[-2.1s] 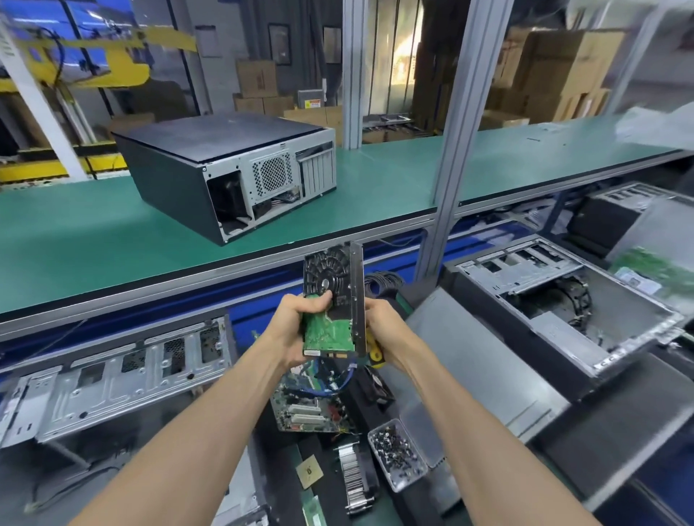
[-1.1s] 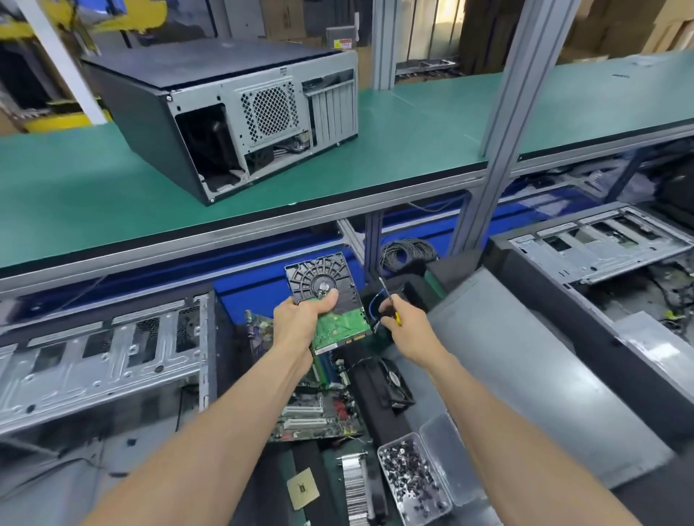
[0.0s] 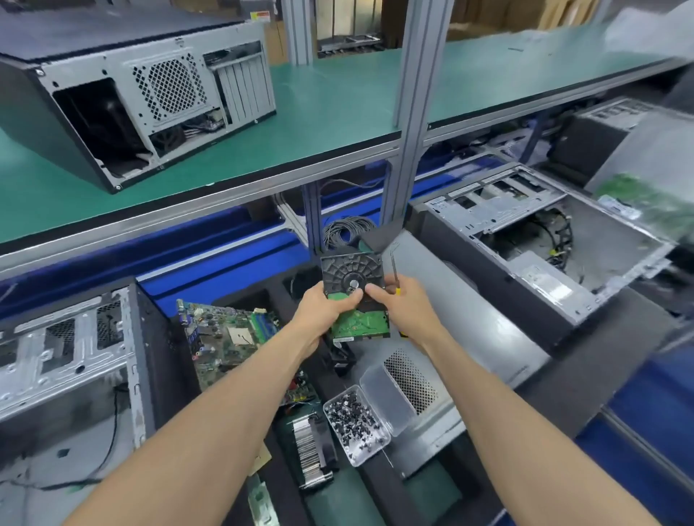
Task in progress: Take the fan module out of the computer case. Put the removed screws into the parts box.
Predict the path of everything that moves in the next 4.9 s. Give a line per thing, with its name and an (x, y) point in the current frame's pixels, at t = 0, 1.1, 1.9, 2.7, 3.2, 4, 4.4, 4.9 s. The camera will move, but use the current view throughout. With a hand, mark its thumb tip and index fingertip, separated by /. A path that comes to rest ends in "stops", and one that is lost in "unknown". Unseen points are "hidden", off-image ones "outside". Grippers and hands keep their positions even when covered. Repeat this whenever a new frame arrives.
hard drive with green circuit board: (356, 295) (408, 411) (383, 402) stops
yellow-handled screwdriver: (397, 287) (392, 362) (398, 360) (371, 367) (355, 401) (285, 358) (135, 368) (85, 418)
left hand: (364, 289)/(349, 287) (347, 359)/(364, 359) (344, 368)/(363, 365) (325, 355)/(336, 355) (321, 399)/(329, 395) (259, 351)/(272, 345) (99, 367)/(116, 354) outside/(1, 434)
right hand: (368, 287)/(371, 287) (388, 386)/(404, 369) (385, 385)/(398, 379) (379, 382)/(371, 386) (335, 433)/(354, 406) (277, 365)/(276, 376) (121, 378)/(118, 392) (38, 405)/(51, 410)

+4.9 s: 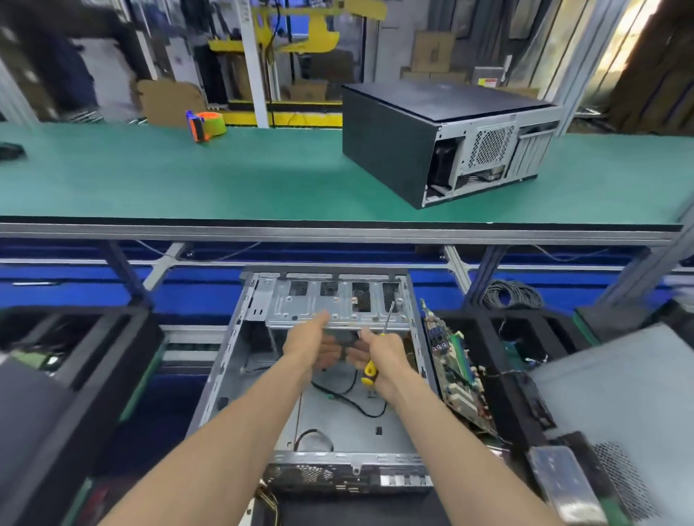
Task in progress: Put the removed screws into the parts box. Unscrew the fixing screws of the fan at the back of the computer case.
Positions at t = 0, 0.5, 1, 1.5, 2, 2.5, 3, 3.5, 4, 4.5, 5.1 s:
yellow-handled screwdriver: (377, 352) (370, 345) (371, 322) (373, 322) (376, 321) (377, 343) (384, 364) (336, 434) outside (365, 478) (412, 457)
open empty computer case: (323, 374) (323, 363) (316, 340) (316, 328) (312, 285) (313, 295) (313, 301) (315, 316) stops
grey power supply with cables: hidden hidden hidden hidden (235, 523) (235, 523) (235, 523) (235, 523) outside (278, 490) (308, 470)
left hand: (329, 315)/(333, 337) (328, 326)/(315, 317) (322, 303)/(310, 291) (322, 299)/(312, 286) (326, 299)/(320, 267) (323, 324)/(308, 298) (319, 337)/(315, 307) (291, 437)/(298, 426) outside/(231, 501) (331, 475)/(292, 454) (369, 438)/(341, 429)
right hand: (361, 330)/(357, 337) (360, 320)/(363, 321) (359, 295)/(367, 292) (360, 291)/(366, 288) (358, 295)/(361, 280) (357, 322)/(356, 308) (359, 348)/(355, 327) (313, 446)/(304, 440) outside (364, 500)/(367, 493) (396, 477)/(411, 467)

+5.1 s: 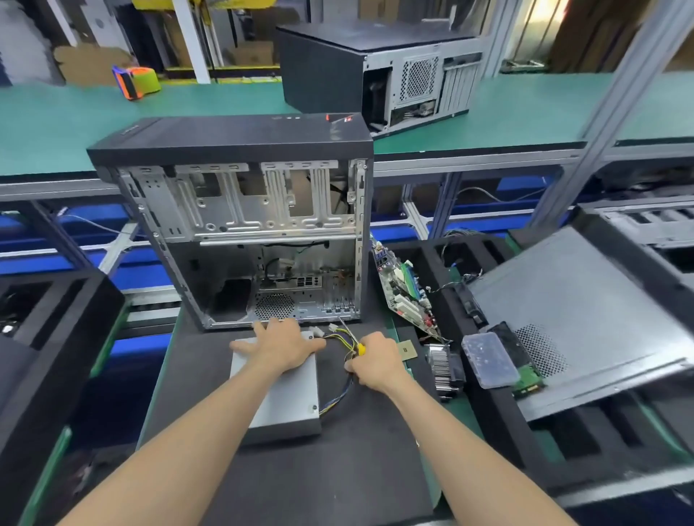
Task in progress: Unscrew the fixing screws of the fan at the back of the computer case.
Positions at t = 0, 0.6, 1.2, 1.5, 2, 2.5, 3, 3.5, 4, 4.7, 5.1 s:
yellow-handled screwdriver: (360, 348) (418, 355) (494, 325) (547, 295) (630, 255) outside outside outside outside outside outside
grey power supply with cables: (279, 388) (262, 372) (262, 372) (262, 372) hidden hidden hidden hidden hidden hidden hidden
open computer case with power supply and wiring: (656, 244) (656, 244) (656, 244) (656, 244) (656, 244) (656, 244) outside outside outside outside outside
left hand: (322, 340)/(299, 339) (378, 316)/(386, 320) (441, 302)/(452, 309) (499, 272)/(510, 280) (614, 247)/(624, 250) outside outside outside outside outside outside
right hand: (347, 365)/(360, 356) (409, 365)/(410, 365) (500, 321)/(509, 326) (547, 298)/(556, 301) (631, 261)/(628, 265) outside outside outside outside outside outside

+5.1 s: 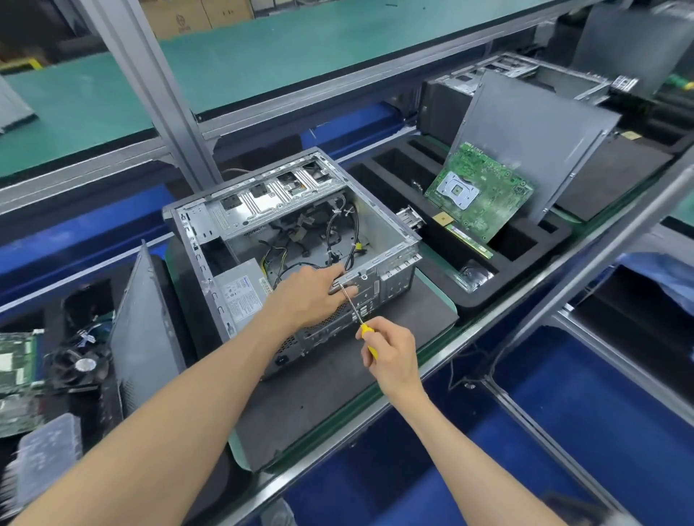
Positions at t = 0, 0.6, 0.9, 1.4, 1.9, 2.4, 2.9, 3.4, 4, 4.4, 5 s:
yellow-handled screwdriver: (365, 329) (372, 329) (379, 325) (374, 323) (374, 326) (374, 328) stops
right hand: (367, 331)/(357, 341) (376, 328)/(366, 341) (375, 329)/(371, 307) (371, 323)/(363, 323) (379, 321)/(369, 341) (379, 321)/(370, 343) (382, 323)/(365, 338) (380, 318)/(366, 342) (380, 320)/(368, 347) (376, 314)/(372, 341) (378, 320)/(356, 343)

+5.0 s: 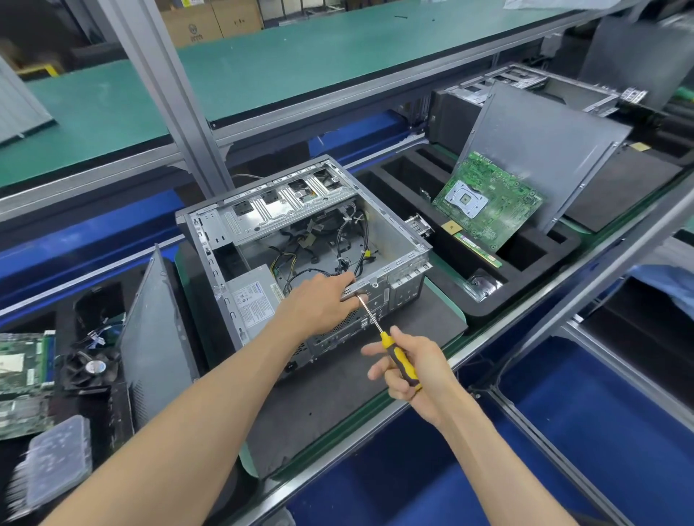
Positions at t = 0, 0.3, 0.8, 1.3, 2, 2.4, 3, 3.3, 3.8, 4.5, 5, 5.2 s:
yellow-handled screwdriver: (387, 341) (390, 336) (389, 336) (389, 338) (390, 338) (388, 336) (387, 337) (396, 343) (390, 342) (345, 363) stops
left hand: (364, 294)/(346, 289) (362, 294)/(347, 288) (362, 294)/(347, 288) (363, 294)/(345, 290) (357, 297)/(360, 285) (360, 298)/(362, 296) (361, 300)/(357, 299) (361, 298)/(357, 298) (347, 309)/(352, 276) (323, 323)/(297, 323) (322, 317)/(294, 320) (318, 319)/(292, 320)
right hand: (389, 329)/(367, 351) (382, 338)/(380, 342) (382, 335)/(383, 353) (381, 336)/(379, 348) (390, 328)/(388, 346) (383, 332)/(387, 336) (384, 334)/(389, 344) (384, 343)/(395, 346) (381, 342)/(388, 346) (340, 360)/(336, 382) stops

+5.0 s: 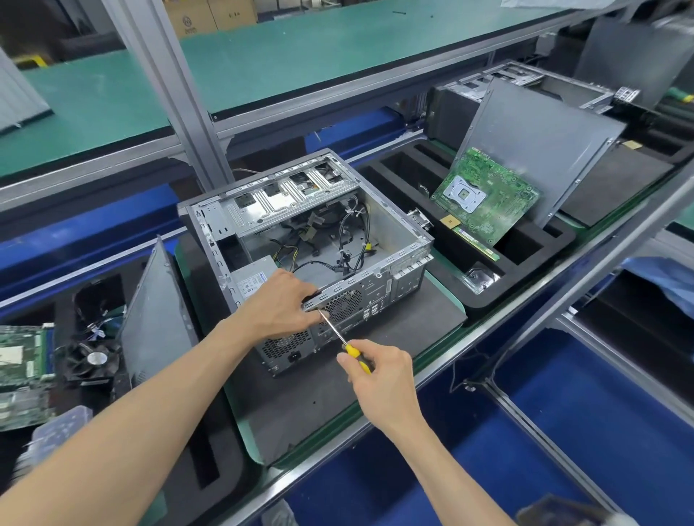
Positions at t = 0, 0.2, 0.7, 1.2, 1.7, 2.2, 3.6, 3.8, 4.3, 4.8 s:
right hand: (341, 349)/(345, 365) (341, 346)/(339, 366) (341, 346)/(343, 338) (341, 345)/(348, 357) (337, 352)/(345, 373) (335, 354)/(355, 351) (344, 350)/(312, 376) (338, 354)/(338, 370) (336, 362)/(347, 365) (343, 361)/(347, 356)

